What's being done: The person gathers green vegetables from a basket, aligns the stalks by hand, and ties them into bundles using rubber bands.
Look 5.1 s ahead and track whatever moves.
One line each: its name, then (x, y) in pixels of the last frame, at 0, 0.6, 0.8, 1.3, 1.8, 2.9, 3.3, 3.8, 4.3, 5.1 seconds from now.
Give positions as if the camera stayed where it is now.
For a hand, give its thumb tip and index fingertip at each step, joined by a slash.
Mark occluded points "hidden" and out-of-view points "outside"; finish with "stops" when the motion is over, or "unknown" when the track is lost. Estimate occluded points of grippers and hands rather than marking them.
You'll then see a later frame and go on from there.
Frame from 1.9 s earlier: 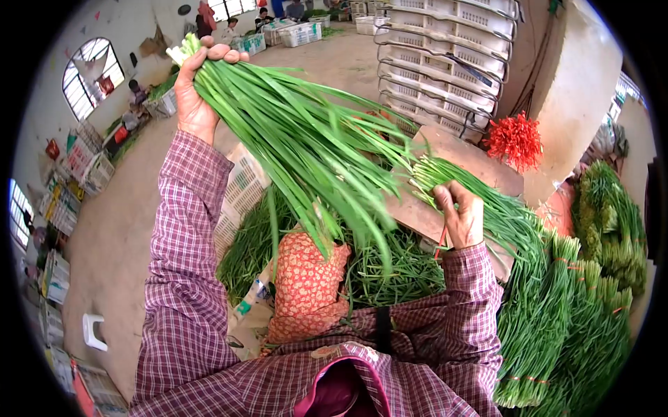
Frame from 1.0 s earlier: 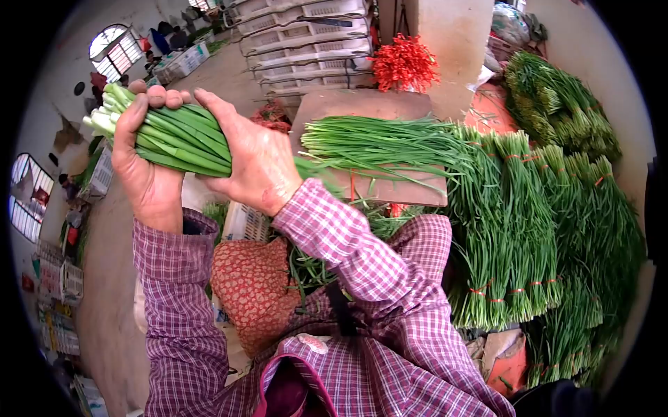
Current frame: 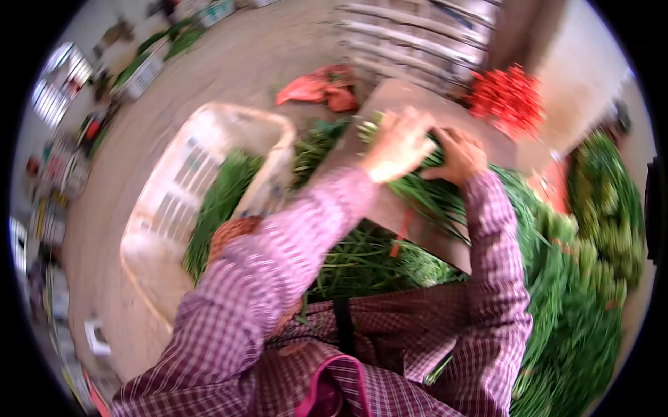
bunch of green chives: (430, 172) (381, 157) hidden hidden hidden hidden hidden hidden hidden hidden
bunch of green chives: hidden hidden hidden hidden hidden (199, 212) (199, 213) (208, 223) (205, 223) (201, 220)
white plastic basket: (204, 203) (204, 203) (204, 203) (187, 221) (189, 216) (194, 213) (192, 212) (197, 209) (196, 204) (191, 193)
left hand: (429, 144)/(434, 121) (164, 176)/(169, 175) (171, 221)/(172, 223) (199, 266)/(198, 268) (227, 257)/(212, 257) (179, 245)/(179, 239) (181, 258)/(174, 244) (196, 269)/(184, 252) (198, 272)/(193, 264) (183, 251)/(177, 242)
right hand: (430, 168)/(433, 123) (397, 146)/(407, 111) (272, 164)/(273, 144) (226, 189)/(229, 186) (226, 186)/(229, 184) stops

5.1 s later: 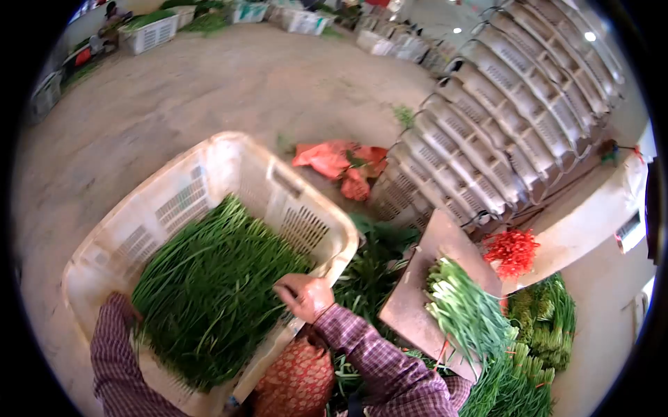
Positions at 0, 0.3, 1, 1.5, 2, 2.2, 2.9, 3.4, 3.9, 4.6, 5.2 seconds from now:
bunch of green chives: (167, 266) (150, 256) (153, 248) (373, 346) (427, 408) outside outside (367, 411) (391, 407) outside outside
white plastic basket: (209, 276) (193, 297) (269, 360) stops
left hand: (139, 299)/(130, 282) (120, 299)/(112, 282) (139, 304)/(135, 270) outside/(339, 394) outside/(488, 406) outside/(475, 404) outside/(419, 416) outside/(365, 413) outside outside outside
right hand: (280, 289)/(281, 284) (280, 288)/(281, 284) (127, 315)/(135, 301) (360, 400)/(303, 391) outside outside outside (479, 388)/(469, 400) (474, 402)/(482, 376) (474, 382)/(465, 356) (530, 359)/(530, 351)

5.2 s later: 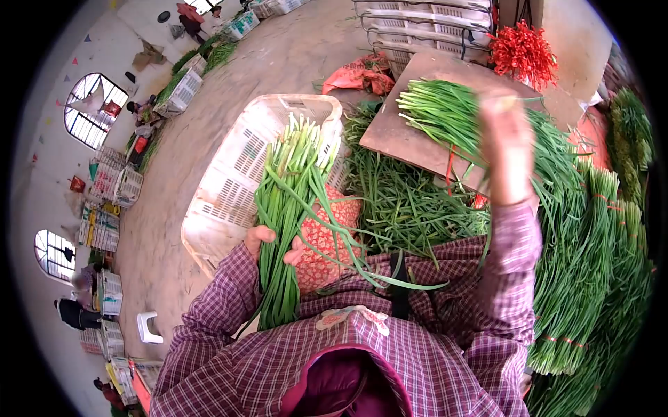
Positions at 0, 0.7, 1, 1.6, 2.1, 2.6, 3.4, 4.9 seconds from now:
bunch of green chives: (282, 208) (293, 215) (273, 212) (280, 214) (275, 213) (282, 215) (273, 207) (269, 204)
left hand: (272, 235)/(308, 216) (275, 244)/(307, 241) (261, 243)/(287, 235) (267, 242)/(301, 239) (262, 228)/(288, 233) (276, 242)/(304, 234) (278, 239)/(288, 228) (279, 238)/(289, 217)
right hand: (490, 103)/(486, 94) (365, 141)/(367, 138) (451, 105)/(452, 103) (322, 143)/(340, 142) (364, 146)/(373, 126) (320, 156)/(328, 145) (337, 150)/(347, 154) (338, 135)/(349, 134)

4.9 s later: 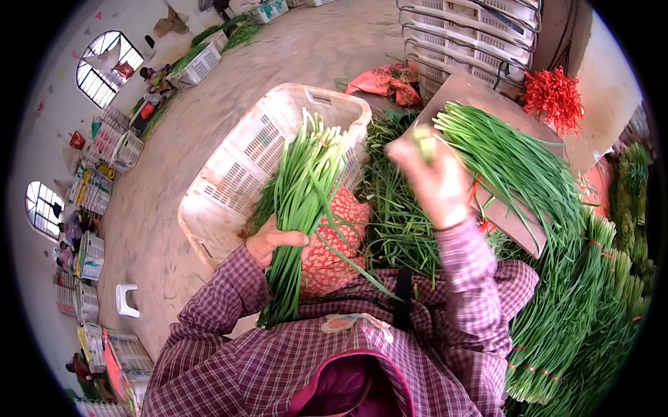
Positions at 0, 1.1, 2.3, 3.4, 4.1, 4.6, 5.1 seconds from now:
bunch of green chives: (297, 203) (283, 201) (353, 222) (303, 227) (312, 237) (314, 235) (287, 234)
left hand: (305, 242)/(316, 220) (271, 244)/(310, 208) (333, 182)/(351, 156) (285, 150)/(297, 141) (297, 159)/(311, 152) (296, 163)/(310, 156) (251, 146)/(257, 143)
right hand: (396, 150)/(403, 150) (387, 141)/(374, 145) (356, 156)/(351, 146) (357, 170)/(361, 163) (320, 210)/(317, 190) (360, 238)/(354, 224) (443, 163)/(441, 164)

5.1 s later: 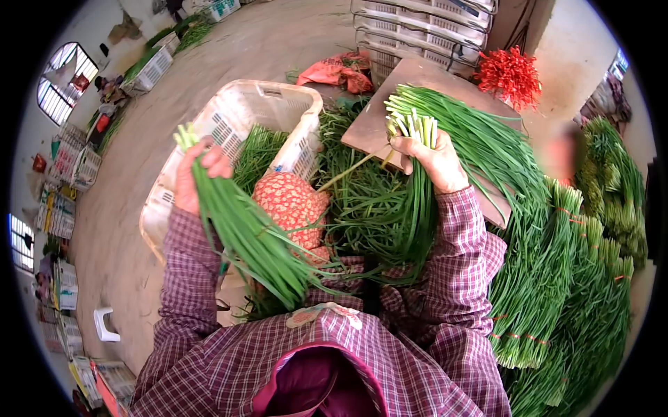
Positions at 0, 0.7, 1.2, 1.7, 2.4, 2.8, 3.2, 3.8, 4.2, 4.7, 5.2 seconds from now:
bunch of green chives: (245, 229) (248, 233) (317, 232) (326, 234) (317, 235) (314, 232) (307, 231) (317, 258) (246, 138) (218, 79) (319, 91)
left hand: (202, 144)/(208, 140) (215, 133)/(223, 129) (303, 160)/(318, 154) (334, 194)/(358, 167) (309, 190)/(347, 166) (301, 190)/(343, 168) (297, 188)/(328, 160) (321, 206)/(354, 198) (161, 33)/(173, 22) (161, 1)/outside (415, 162)/(416, 161)
right hand: (395, 141)/(394, 142) (376, 111)/(372, 117) (314, 136)/(328, 108) (366, 88)/(368, 88) (354, 146)/(345, 151) (347, 152)/(341, 152) (367, 146)/(377, 132) (277, 171)/(269, 154) (319, 182)/(321, 146) (343, 114)/(384, 55) (298, 167)/(314, 106)

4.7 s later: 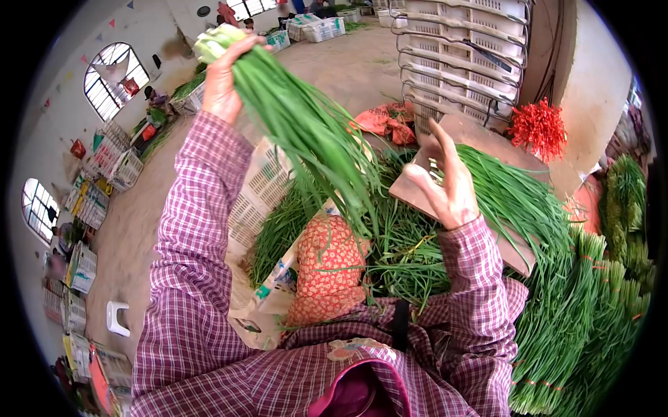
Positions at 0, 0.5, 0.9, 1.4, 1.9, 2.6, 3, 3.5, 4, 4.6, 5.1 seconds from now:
bunch of green chives: (297, 125) (382, 148) (329, 226) (326, 238) (333, 239) (333, 243) (337, 241) (334, 245) (329, 244) stops
left hand: (252, 40)/(251, 33) (455, 214)/(456, 213) (381, 276)/(381, 277) (381, 296)/(383, 286) (377, 293)/(375, 290) (375, 295)/(374, 292) (377, 293)/(380, 289) (374, 297)/(373, 294) (371, 301)/(376, 297) (372, 297)/(368, 295) (372, 297)/(372, 293)
right hand: (404, 172)/(436, 123) (357, 211)/(375, 160) (381, 240)/(382, 213) (351, 254)/(356, 240) (376, 224)/(375, 224) (363, 257)/(370, 254) (395, 235)/(393, 242) (367, 248)/(364, 247) (353, 264)/(354, 257) (398, 206)/(402, 206) (354, 236)/(362, 233)

